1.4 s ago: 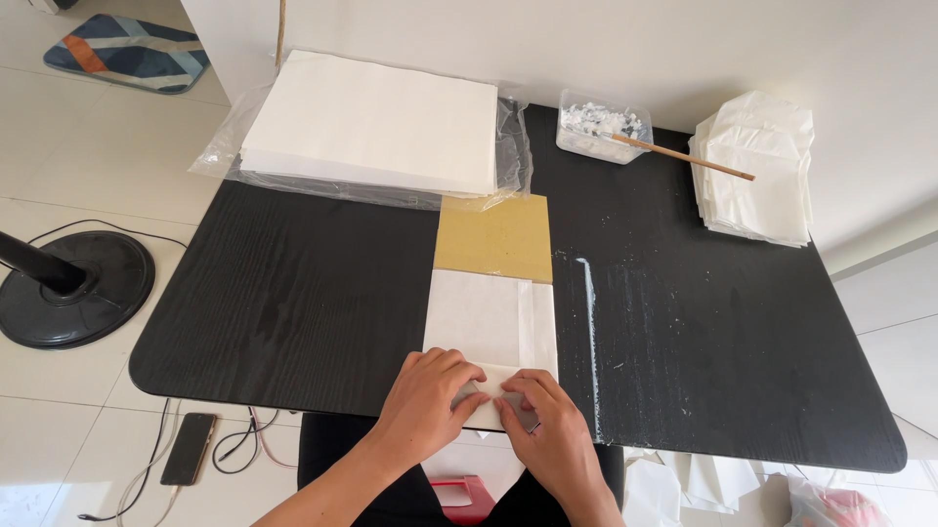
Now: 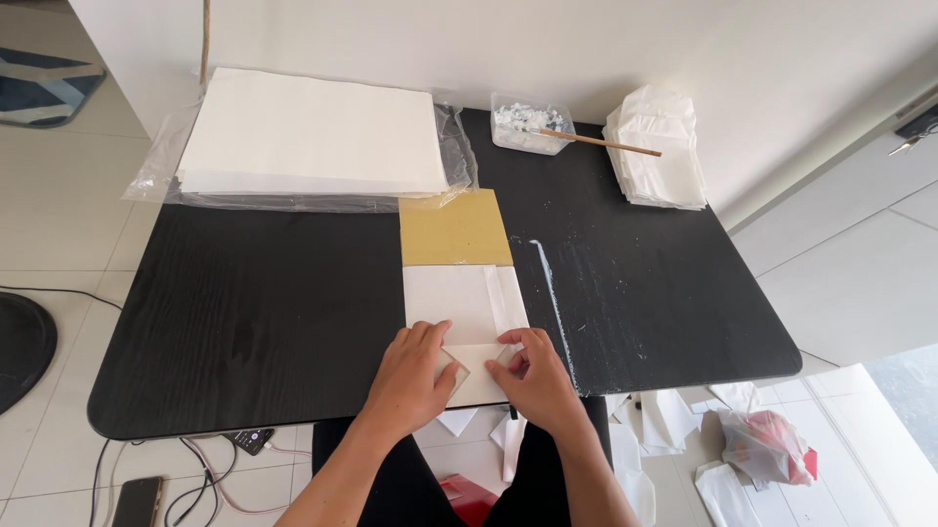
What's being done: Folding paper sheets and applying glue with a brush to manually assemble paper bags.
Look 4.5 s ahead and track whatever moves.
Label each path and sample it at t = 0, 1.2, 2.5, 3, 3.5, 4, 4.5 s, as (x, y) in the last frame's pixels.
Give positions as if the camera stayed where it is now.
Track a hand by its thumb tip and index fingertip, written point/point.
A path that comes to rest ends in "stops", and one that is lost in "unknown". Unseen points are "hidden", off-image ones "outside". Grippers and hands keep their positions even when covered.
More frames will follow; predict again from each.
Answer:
white paper bag: (466, 334) (471, 321) (484, 278) (486, 273) (481, 294) stops
wooden glue brush: (594, 141) (594, 141) (612, 124) (583, 127) (613, 105) (649, 104) (572, 176)
left hand: (455, 365)/(450, 325) (469, 348)/(461, 331) (486, 311)/(457, 305) (495, 304)/(462, 301) (485, 309)/(461, 310) (478, 314)/(456, 306) (464, 314)/(454, 307)
right hand: (490, 363)/(498, 346) (487, 333)/(494, 331) (622, 122)/(611, 124) (589, 132)/(578, 129) (631, 102)/(618, 105) (702, 77)/(668, 91) (573, 174)/(549, 181)

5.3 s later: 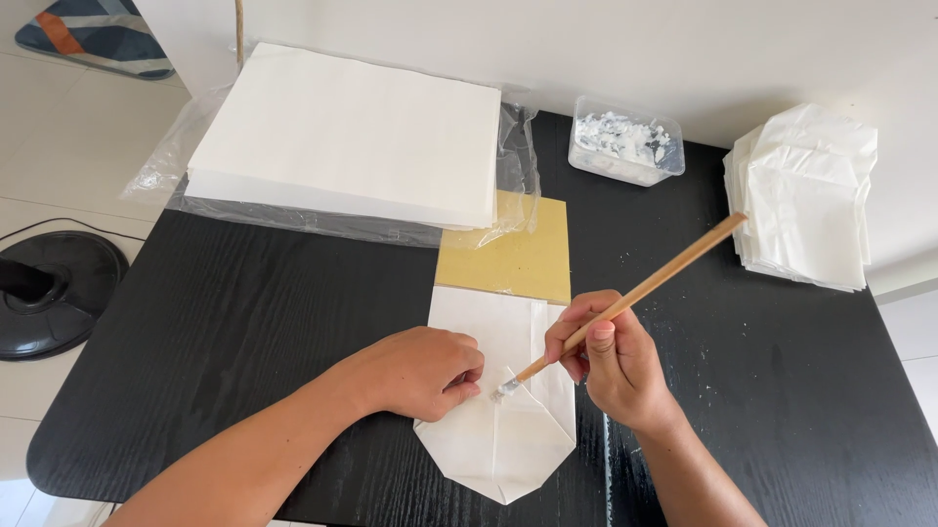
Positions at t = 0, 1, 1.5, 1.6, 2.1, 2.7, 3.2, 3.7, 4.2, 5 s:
wooden glue brush: (621, 305) (651, 309) (630, 313) (630, 310) (643, 308) (635, 313) (739, 276) (621, 303) (619, 316) (615, 316)
left hand: (470, 391)/(458, 392) (470, 394)/(449, 395) (471, 394)/(451, 396) (472, 393)/(451, 396) (471, 394)/(451, 397) (471, 394)/(452, 395) (500, 419)/(454, 398) stops
right hand: (600, 322)/(560, 319) (613, 329)/(591, 330) (603, 330)/(579, 338) (600, 329)/(579, 335) (616, 325)/(592, 336) (609, 331)/(587, 338) (661, 314)/(649, 317) (564, 344)/(571, 340) (551, 355)/(562, 344) (560, 358)/(569, 350)

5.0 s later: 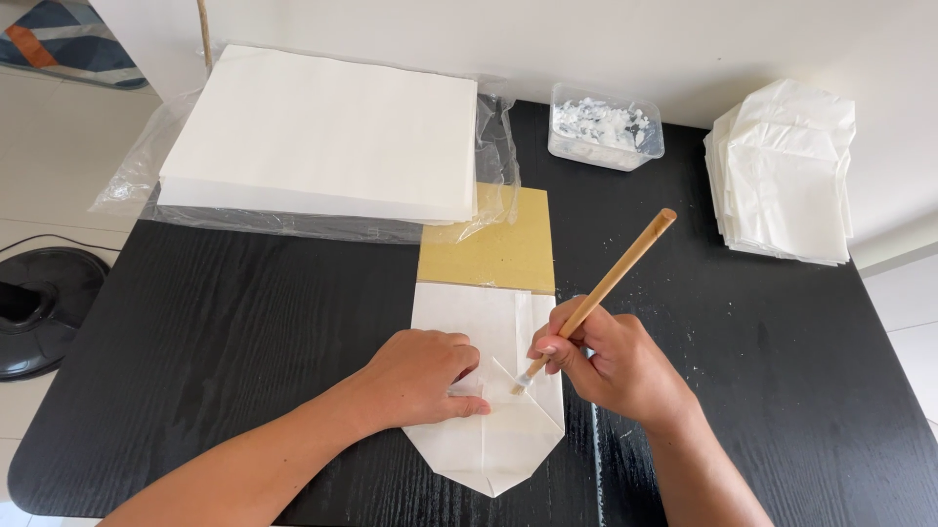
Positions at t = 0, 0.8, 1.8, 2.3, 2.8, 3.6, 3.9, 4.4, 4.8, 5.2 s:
wooden glue brush: (594, 302) (657, 289) (620, 302) (669, 319) (636, 325) (645, 302) (640, 296) (608, 314) (605, 332) (600, 349)
left hand: (483, 407)/(461, 380) (483, 410)/(461, 380) (481, 409)/(459, 381) (477, 418)/(453, 383) (482, 425)/(440, 392) (458, 426)/(438, 393) (444, 426)/(441, 388) (445, 424)/(443, 387) (446, 427)/(440, 388) (446, 433)/(461, 379)
right hand: (541, 347)/(550, 338) (578, 327)/(580, 326) (552, 332)/(558, 328) (569, 345)/(571, 335) (549, 363)/(539, 352) (564, 336)/(541, 322) (545, 344)/(549, 336) (516, 361)/(527, 351) (509, 372)/(518, 364) (496, 376)/(513, 362)

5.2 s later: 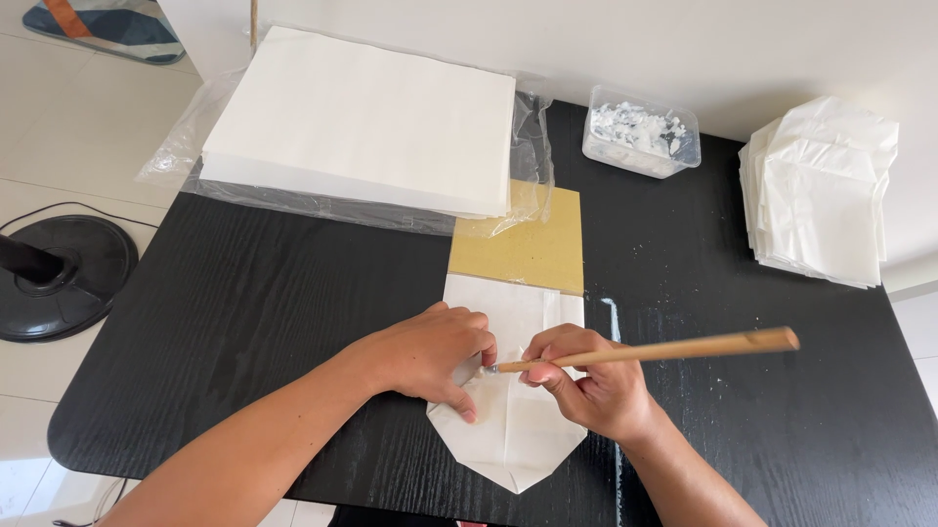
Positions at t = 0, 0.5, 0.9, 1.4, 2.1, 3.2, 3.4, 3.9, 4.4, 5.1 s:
wooden glue brush: (639, 353) (641, 359) (652, 345) (674, 349) (686, 354) (672, 316) (714, 305) (719, 305) (715, 299) (623, 309)
left hand: (471, 425)/(486, 374) (471, 425)/(487, 373) (470, 426)/(486, 373) (470, 426)/(473, 377) stops
right hand: (532, 372)/(549, 360) (532, 379)/(549, 362) (549, 375)/(558, 366) (559, 361)/(571, 353) (557, 353)/(573, 351) (569, 333)/(582, 335) (600, 328)/(607, 333) (607, 319)/(614, 327) (607, 320)/(615, 330) (564, 344)/(572, 342)

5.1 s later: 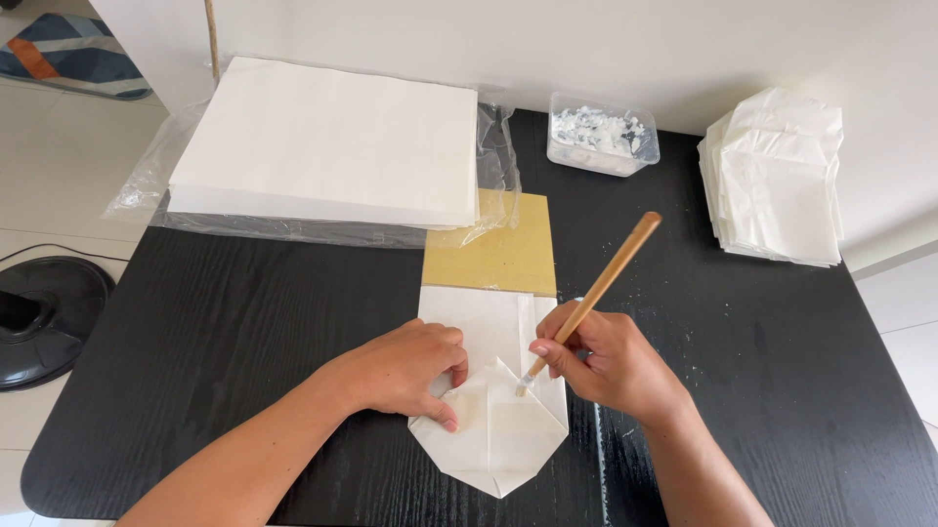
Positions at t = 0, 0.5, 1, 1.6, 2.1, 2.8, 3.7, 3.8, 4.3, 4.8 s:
wooden glue brush: (588, 305) (642, 292) (668, 294) (756, 278) (698, 147) (661, 172) stops
left hand: (451, 432)/(449, 389) (451, 432)/(449, 389) (451, 431)/(449, 388) (454, 433)/(452, 395) (452, 433)/(452, 394) (449, 430)/(449, 394) (455, 431)/(490, 375) (457, 434)/(488, 369) (449, 444)/(485, 405) (446, 470)/(488, 422)
right hand: (535, 343)/(543, 340) (564, 334)/(570, 338) (568, 326)/(576, 332) (647, 278)/(643, 278) (668, 134)/(664, 136) (621, 204)/(650, 200) (521, 421)/(509, 383) (522, 423)/(509, 390) (532, 438)/(486, 424) (530, 475)/(490, 440)

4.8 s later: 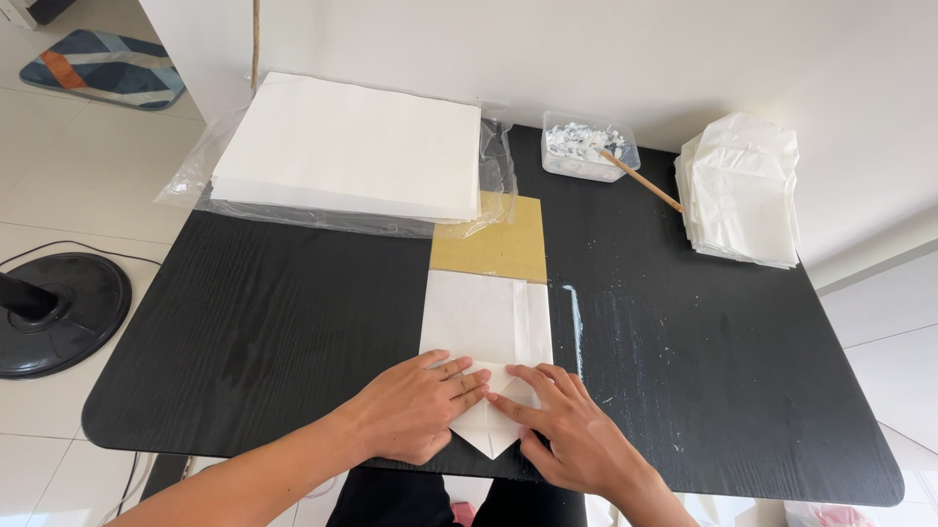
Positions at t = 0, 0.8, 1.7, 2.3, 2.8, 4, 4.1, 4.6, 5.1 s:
white paper bag: (487, 359) (486, 348) (489, 347) (491, 351) (499, 335) (493, 333) (493, 333) (480, 355) (480, 360)
wooden glue brush: (639, 179) (639, 179) (639, 179) (639, 179) (662, 159) (693, 147) (696, 150) (680, 232) (653, 382)
left hand: (450, 427)/(487, 387) (488, 427)/(486, 359) (481, 396)/(490, 349) (490, 431)/(497, 354) (488, 408)/(524, 373) unknown
right hand: (523, 426)/(489, 397) (495, 407)/(500, 369) (491, 389)/(497, 366) (598, 275)/(599, 267) (659, 162)/(655, 159) (707, 142)/(686, 148) (717, 143)/(693, 149) (724, 219)/(695, 222) (623, 392)/(605, 392)

